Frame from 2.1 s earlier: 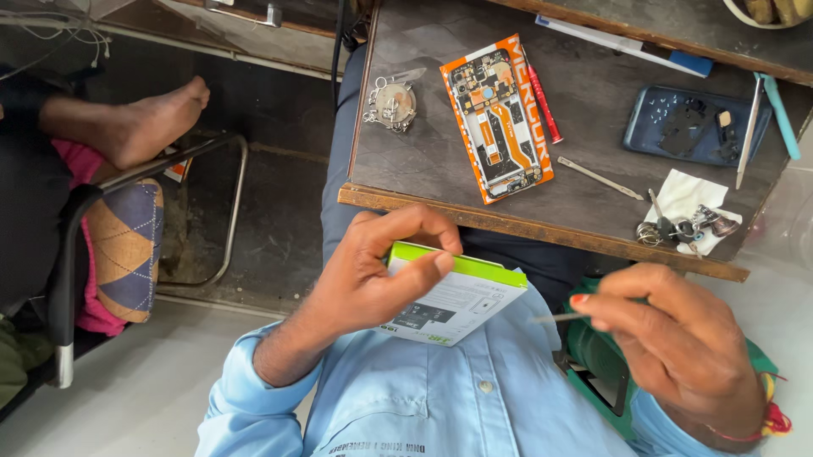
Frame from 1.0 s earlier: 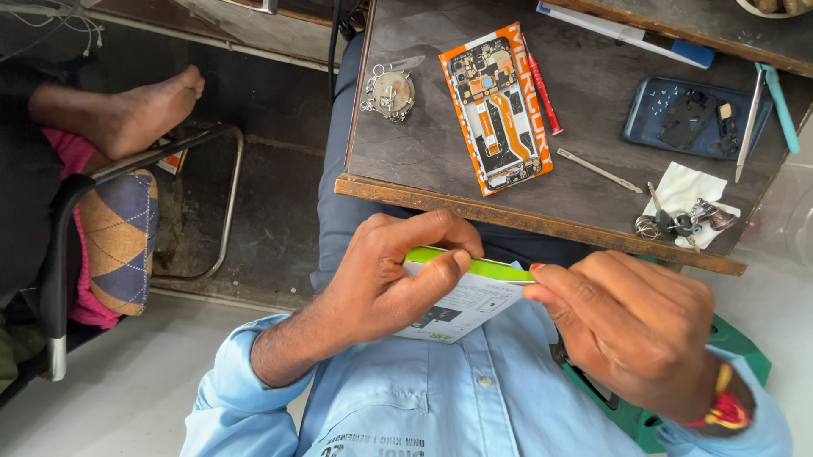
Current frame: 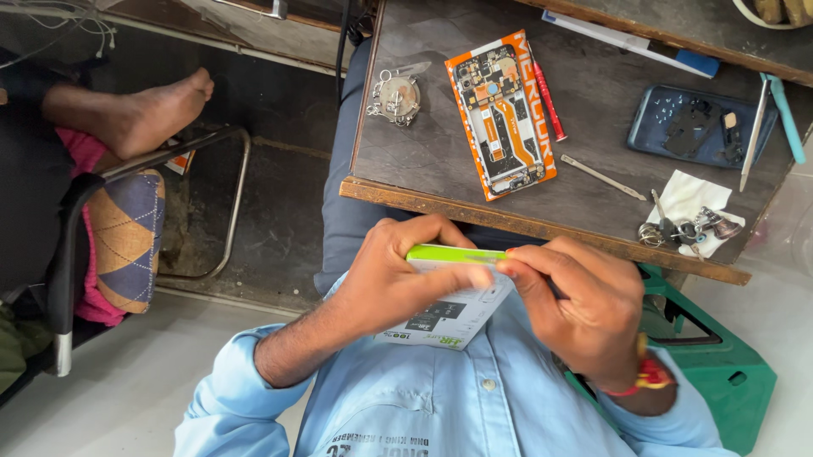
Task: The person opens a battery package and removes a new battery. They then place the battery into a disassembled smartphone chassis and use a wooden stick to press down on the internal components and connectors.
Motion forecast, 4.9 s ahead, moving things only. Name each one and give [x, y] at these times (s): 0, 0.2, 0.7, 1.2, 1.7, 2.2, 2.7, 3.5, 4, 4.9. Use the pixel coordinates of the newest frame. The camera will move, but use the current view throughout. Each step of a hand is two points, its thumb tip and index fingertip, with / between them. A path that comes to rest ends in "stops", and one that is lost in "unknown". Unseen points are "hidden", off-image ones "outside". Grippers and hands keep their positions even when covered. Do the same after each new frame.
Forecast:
green and white battery box: [451, 296] [455, 297] [455, 300] [465, 302] [474, 304] [477, 303] [480, 303] [460, 290] [447, 288] [433, 220]
thin flat metal blade tool: [485, 259] [506, 269] [499, 262] [521, 272] [530, 284] [533, 285] [543, 273] [515, 231] [575, 176] [616, 218]
left hand: [485, 279]/[469, 264] [489, 298]/[469, 277] [483, 294]/[468, 275] [501, 310]/[478, 277] [504, 317]/[483, 282] [507, 317]/[484, 287] [500, 305]/[478, 286] [489, 276]/[471, 258] [467, 283]/[455, 260] [355, 132]/[406, 153]
right hand: [506, 261]/[515, 252] [518, 279]/[520, 257] [520, 262]/[526, 258] [547, 276]/[545, 267] [557, 290]/[552, 277] [560, 296]/[557, 282] [542, 299]/[530, 269] [531, 233]/[534, 236] [593, 188]/[594, 185] [528, 269]/[508, 233]

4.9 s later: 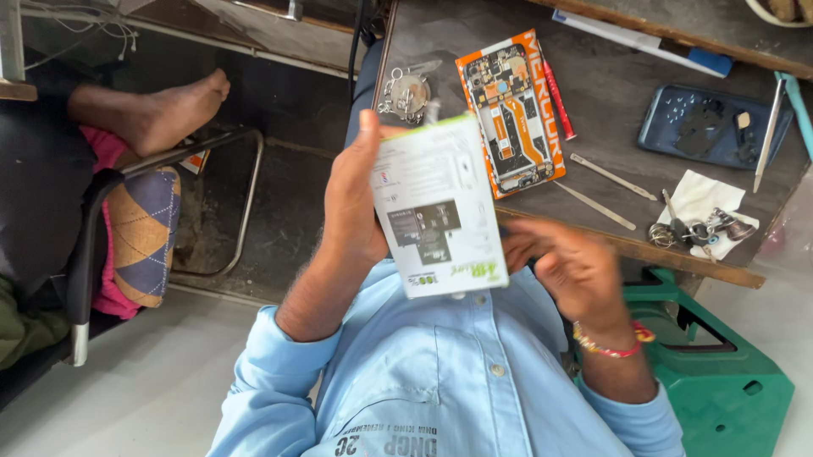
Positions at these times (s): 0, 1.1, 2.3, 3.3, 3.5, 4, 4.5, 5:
green and white battery box: [438, 207] [456, 210] [465, 237] [437, 206] [430, 203] [421, 175] [481, 199] [472, 193]
white plastic tray: hidden hidden [515, 247] [516, 207] [515, 202] [549, 207] [606, 349] [592, 296]
left hand: [361, 117]/[413, 140] [405, 196]/[405, 168] [481, 277]/[495, 175] [453, 236]/[476, 149] [455, 223]/[483, 147] [447, 218]/[500, 131] [498, 161]/[455, 187] [352, 259]/outside
right hand: [534, 258]/[515, 223] [567, 198]/[556, 201] [547, 236]/[536, 225] [509, 225]/[522, 197] [494, 213]/[502, 186] [573, 226]/[581, 226] [565, 288]/[601, 270] [597, 254]/[636, 211]

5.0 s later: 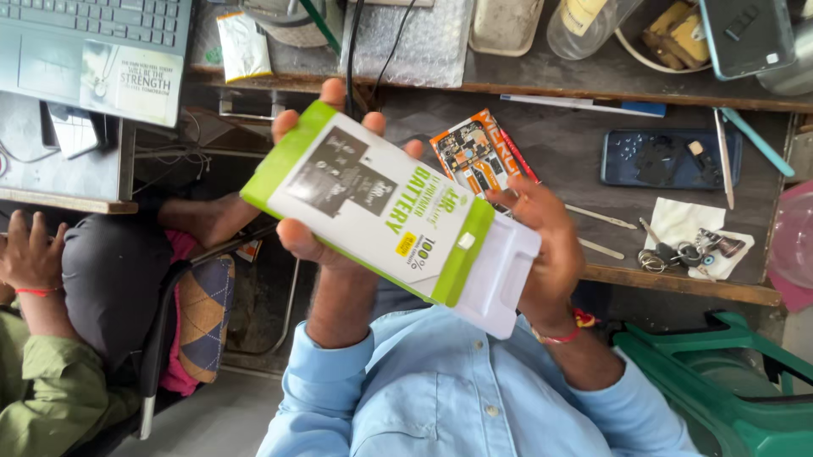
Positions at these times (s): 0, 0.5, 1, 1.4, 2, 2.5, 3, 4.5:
green and white battery box: [368, 203] [379, 201] [335, 190] [334, 186] [338, 178] [323, 197] [293, 181] [356, 225]
white plastic tray: [498, 275] [490, 237] [478, 249] [473, 260] [450, 287] [501, 305] [640, 215] hidden
left hand: [283, 236]/[287, 114] [325, 303]/[291, 175] [233, 237]/[232, 168] [212, 196]/[236, 146] [290, 178]/[338, 105] [233, 196]/[298, 136] [170, 186]/[265, 112] [424, 320]/[303, 198]
right hand: [492, 243]/[508, 206] [499, 224]/[483, 197] [503, 239]/[486, 207] [481, 268]/[469, 206] [436, 337]/[426, 322] [540, 367]/[523, 328] [645, 246]/[681, 224] [476, 209]/[435, 210]

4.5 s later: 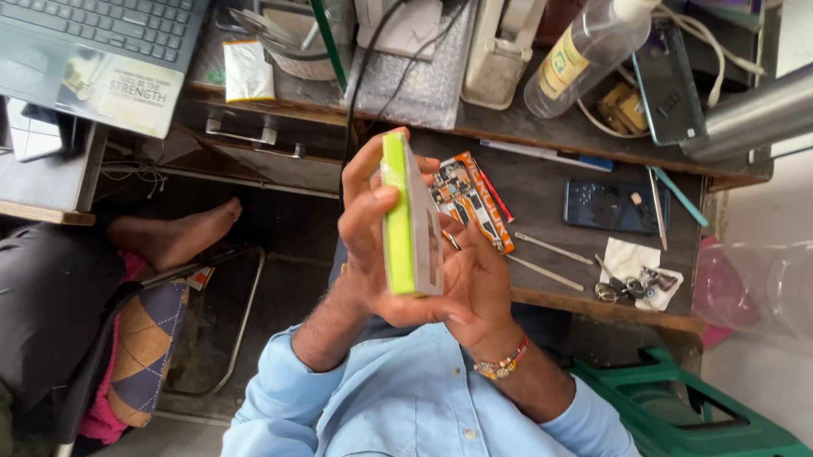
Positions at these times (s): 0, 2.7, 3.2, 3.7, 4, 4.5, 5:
white phone battery with green tab: hidden [510, 274] [492, 278] [497, 303] [519, 317] [495, 262] [482, 268]
left hand: [454, 307]/[375, 185] [437, 105]/[416, 91] [479, 301]/[478, 287] [476, 320]/[489, 318] [504, 339]/[520, 325] [451, 273]/[455, 269] [462, 281]/[466, 272]
right hand: [475, 224]/[439, 222] [521, 264]/[520, 250] [506, 272]/[507, 258] [507, 308]/[478, 271] [526, 301]/[521, 294] [503, 263]/[504, 249] [491, 264]/[492, 240]

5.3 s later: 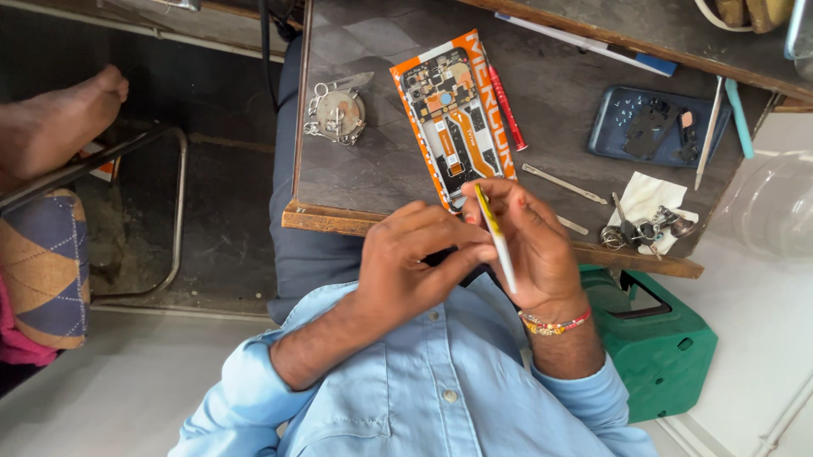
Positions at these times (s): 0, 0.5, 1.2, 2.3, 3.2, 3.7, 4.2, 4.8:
white phone battery with green tab: [495, 237] [509, 229] [486, 186] [495, 206] [461, 146] stops
left hand: [489, 256]/[482, 236] [490, 253]/[479, 236] [462, 215]/[465, 186] [454, 251]/[456, 239] [422, 179]/[416, 162] [426, 177]/[418, 162] [425, 176]/[419, 158] [433, 174]/[417, 160]
right hand: [527, 195]/[477, 187] [528, 206]/[476, 186] [508, 176]/[495, 147] [524, 220]/[555, 158] [483, 150]/[493, 124] [478, 148]/[490, 123] stops

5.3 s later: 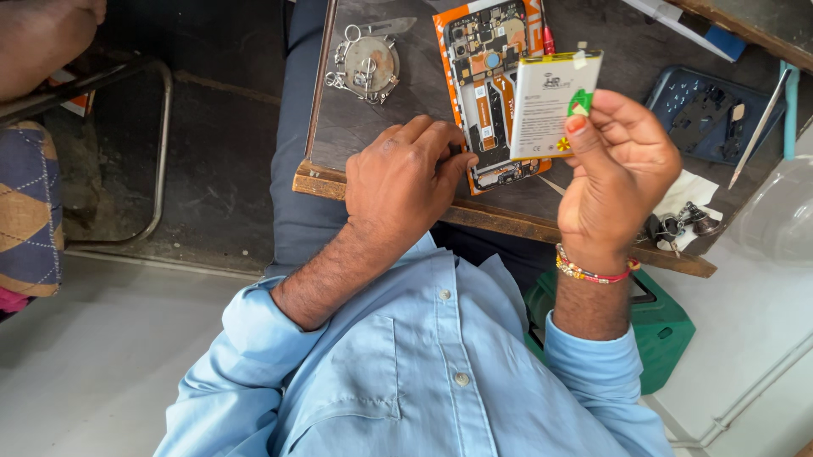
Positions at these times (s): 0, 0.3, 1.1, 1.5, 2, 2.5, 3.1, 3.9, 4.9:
white phone battery with green tab: [554, 105] [589, 109] [525, 123] [550, 128] [510, 125] [501, 123] [500, 126] [494, 128] [494, 123]
left hand: [473, 158]/[454, 146] [476, 154]/[453, 150] [474, 157]/[454, 154] [475, 158]/[456, 154] [470, 158]/[454, 148] [470, 160]/[450, 103] [467, 162]/[451, 101] [472, 160]/[451, 102] [477, 159]/[470, 108]
right hand: [576, 116]/[595, 97] [608, 121]/[629, 103] [551, 134]/[569, 111] [576, 139]/[596, 120] [532, 137]/[550, 111] [513, 101]/[536, 68] [518, 131]/[532, 107] [516, 133]/[527, 105] [490, 154]/[516, 96]

